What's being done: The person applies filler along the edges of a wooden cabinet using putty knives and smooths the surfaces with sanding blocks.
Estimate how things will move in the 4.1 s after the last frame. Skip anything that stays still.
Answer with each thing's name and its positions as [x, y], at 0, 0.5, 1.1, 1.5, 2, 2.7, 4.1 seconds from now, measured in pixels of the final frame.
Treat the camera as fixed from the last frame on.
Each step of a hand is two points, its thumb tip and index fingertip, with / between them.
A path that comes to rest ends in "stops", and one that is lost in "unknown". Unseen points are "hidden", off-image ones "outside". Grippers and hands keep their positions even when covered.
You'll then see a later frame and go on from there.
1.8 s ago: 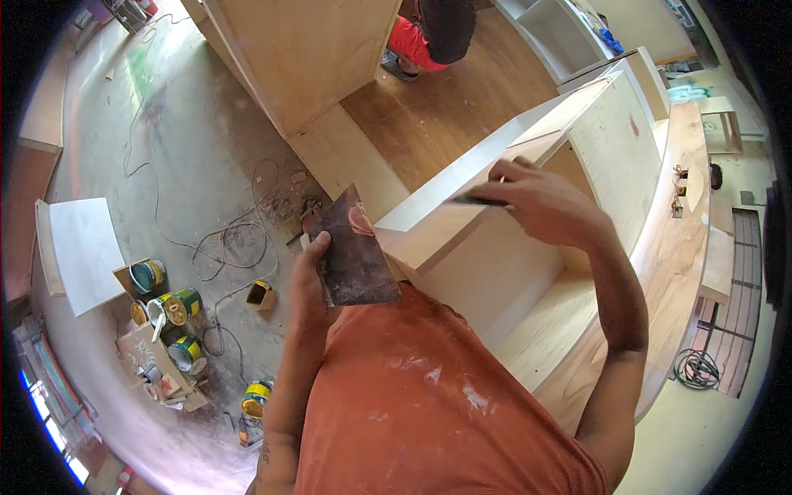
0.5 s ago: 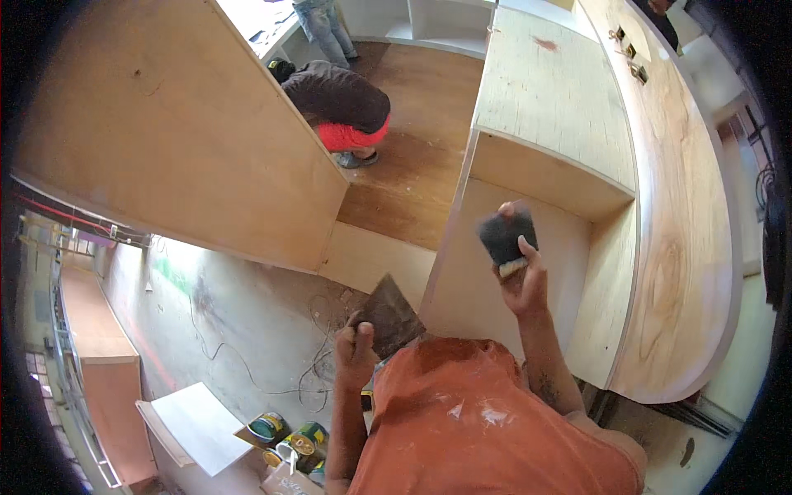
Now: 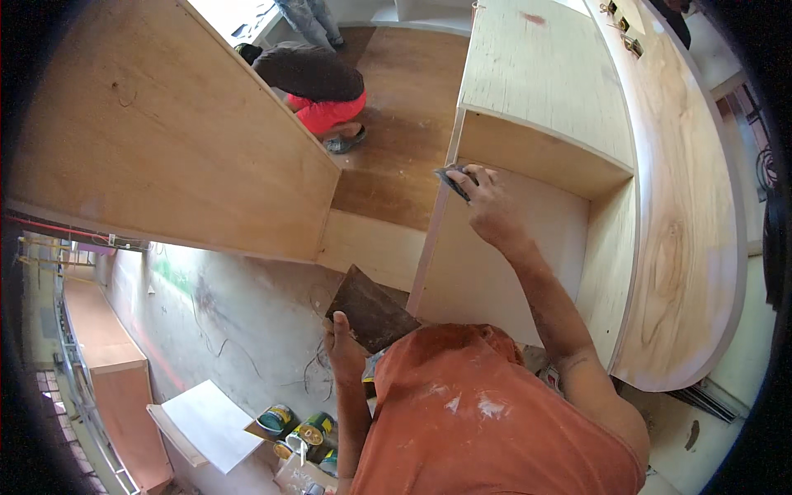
wide dark metal scraper: [369, 312] [361, 316] [377, 315] [428, 298] [402, 274] [361, 306] [428, 318]
small black putty knife with wooden grip: [455, 181] [454, 165] [439, 245] [448, 249] [491, 250] [458, 170] [455, 152]
left hand: [333, 311]/[346, 313] [324, 315]/[337, 312] [344, 305]/[364, 295] [391, 281]/[407, 266] [394, 295]/[410, 271] [359, 325]/[351, 303] [387, 301]/[392, 290]
right hand: [473, 196]/[457, 174] [476, 174]/[457, 159] [463, 263]/[435, 245] [461, 272]/[459, 243] [500, 251]/[474, 238] [481, 186]/[465, 162] [475, 167]/[459, 144]

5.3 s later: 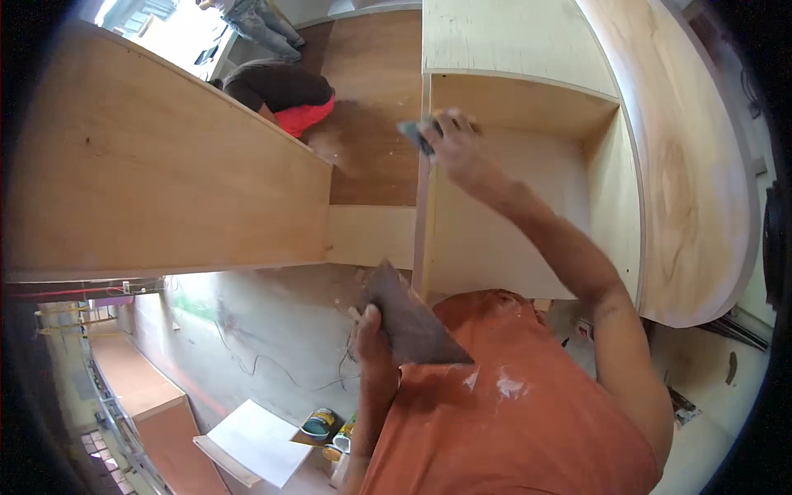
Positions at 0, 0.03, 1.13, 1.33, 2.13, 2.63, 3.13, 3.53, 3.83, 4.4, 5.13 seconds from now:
wide dark metal scraper: [408, 322] [408, 317] [413, 323] [371, 335] [437, 244] [408, 295] [398, 281] [404, 299] [381, 307] [424, 275] [431, 222]
small black putty knife with wooden grip: [420, 134] [420, 123] [452, 121] [437, 134] [469, 215] [435, 129] [435, 287] [436, 223] [433, 177] [490, 167] [510, 240]
left hand: [367, 312]/[383, 284] [366, 306]/[382, 280] [366, 301]/[383, 281] [335, 322]/[346, 302] [402, 229]/[419, 215] [366, 284]/[383, 261] [400, 282]/[410, 258] [361, 291]/[383, 261] [344, 298]/[362, 276] [389, 255]/[409, 242] [396, 232]/[399, 220]
right hand: [439, 159]/[426, 135] [438, 137]/[426, 115] [458, 133]/[453, 112] [445, 149]/[434, 129] [473, 240]/[460, 218] [441, 145]/[429, 125] [435, 312]/[421, 278] [442, 237]/[437, 210] [440, 199]/[433, 169] [500, 167]/[489, 163] [522, 235]/[516, 237]

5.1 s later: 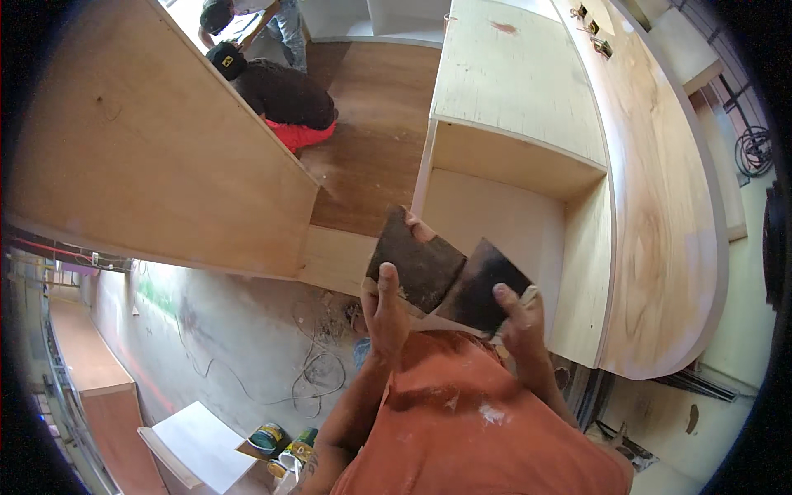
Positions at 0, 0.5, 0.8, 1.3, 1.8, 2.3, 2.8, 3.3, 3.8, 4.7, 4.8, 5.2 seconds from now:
wide dark metal scraper: [416, 261] [367, 302] [339, 319] [320, 317] [317, 324] [314, 322] [324, 317] [380, 281] [426, 289] [382, 294] [388, 292] [431, 321]
small black putty knife with wooden grip: [488, 287] [475, 197] [435, 152] [432, 148] [426, 166] [433, 176] [425, 146] [424, 217] [430, 186] [423, 241] [425, 255] [426, 165]
left hand: [383, 266]/[385, 254] [349, 318]/[344, 291] [298, 316]/[322, 291] [288, 316]/[302, 298] [287, 321]/[302, 303] [285, 318]/[298, 301] [288, 316]/[303, 296] [345, 273]/[367, 262] [381, 266]/[402, 253] [349, 282]/[366, 267] [359, 280]/[378, 265] [399, 307]/[416, 288]
right hand: [499, 284]/[493, 286] [488, 198]/[479, 192] [445, 166]/[438, 145] [453, 161]/[437, 140] [445, 182]/[429, 158] [450, 189]/[439, 163] [442, 156]/[430, 136] [450, 234]/[429, 211] [446, 200]/[429, 171] [440, 257]/[420, 230] [432, 289]/[414, 254] [445, 179]/[430, 153]

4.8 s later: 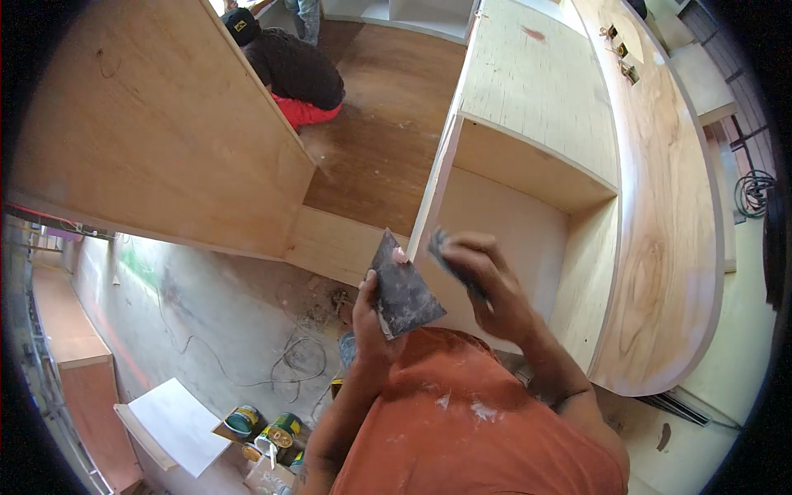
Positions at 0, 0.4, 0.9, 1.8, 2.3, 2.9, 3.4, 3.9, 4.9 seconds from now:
wide dark metal scraper: [401, 291] [451, 329] [363, 329] [425, 344] [362, 337] [423, 348] [377, 335] [405, 321] [391, 329]
small black putty knife with wooden grip: [453, 260] [453, 162] [447, 185] [456, 126] [439, 210] [442, 248] [449, 177] [461, 159] [465, 114]
left hand: [372, 275]/[392, 260] [422, 312]/[436, 292] [325, 315]/[346, 294] [385, 321]/[389, 306] [326, 324]/[345, 301] [379, 324]/[383, 309] [339, 324]/[360, 295] [369, 304]/[388, 286] [355, 317]/[360, 303]
right hand: [454, 295]/[443, 258] [470, 180]/[460, 150] [440, 208]/[443, 176] [462, 144]/[462, 121] [438, 234]/[436, 207] [450, 262]/[444, 239] [452, 195]/[454, 167] [468, 168]/[471, 153] [481, 119]/[468, 108]

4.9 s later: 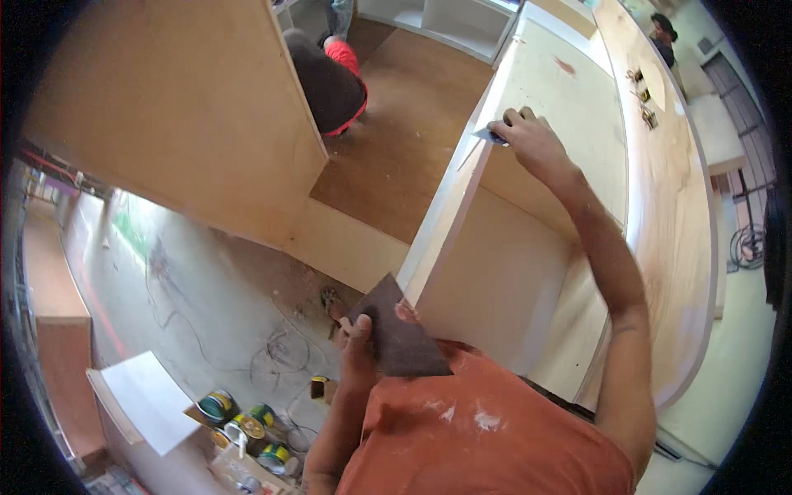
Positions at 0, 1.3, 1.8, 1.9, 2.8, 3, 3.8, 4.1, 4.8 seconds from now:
wide dark metal scraper: [398, 333] [402, 312] [389, 293] [391, 297] [355, 313] [370, 319] [367, 315] [368, 316] [391, 300]
small black putty knife with wooden grip: [493, 134] [456, 309] [491, 292] [483, 296] [501, 155] [483, 145] [481, 155] [493, 141] [486, 151]
left hand: [364, 317]/[368, 304] [371, 291]/[390, 278] [356, 311]/[352, 275] [371, 317]/[353, 270] [303, 304]/[341, 284] [327, 309]/[364, 294] [325, 306]/[360, 293] [325, 307]/[361, 294] [348, 284]/[386, 274]
right hand: [507, 141]/[496, 128] [440, 287]/[434, 296] [513, 283]/[491, 274] [505, 288]/[486, 276] [502, 166]/[504, 148] [485, 157]/[488, 137] [495, 168]/[485, 150] [509, 155]/[495, 138] [496, 164]/[488, 147]

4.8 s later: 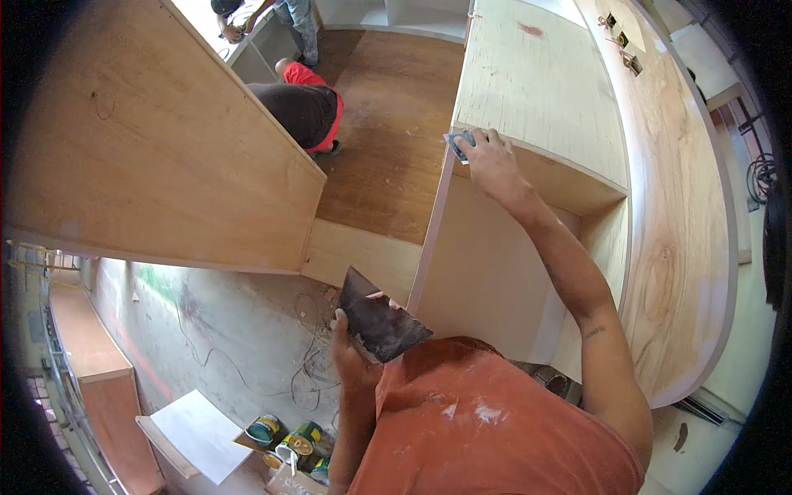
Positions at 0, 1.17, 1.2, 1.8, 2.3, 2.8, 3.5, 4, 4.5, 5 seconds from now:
wide dark metal scraper: [379, 319] [391, 329] [383, 329] [392, 331] [396, 325] [391, 321] [422, 339] [422, 334] [436, 317] [447, 333]
small black putty knife with wooden grip: [460, 145] [464, 137] [463, 138] [491, 107] [463, 131] [450, 214] [452, 191] [449, 155] [508, 236] [497, 282]
left hand: [336, 310]/[371, 295] [355, 315]/[381, 299] [348, 316]/[378, 300] [348, 314]/[374, 302] [357, 308]/[385, 294] [353, 304]/[378, 290] [380, 318]/[400, 303] [386, 307]/[412, 293] [409, 287]/[433, 282] [418, 306]/[438, 291]
right hand: [473, 156]/[461, 139] [486, 147]/[464, 132] [486, 147]/[465, 132] [510, 122]/[493, 102] [483, 140]/[465, 125] [473, 224]/[454, 200] [454, 203]/[456, 177] [452, 170]/[455, 149] [521, 229]/[508, 224] [511, 275]/[498, 274]

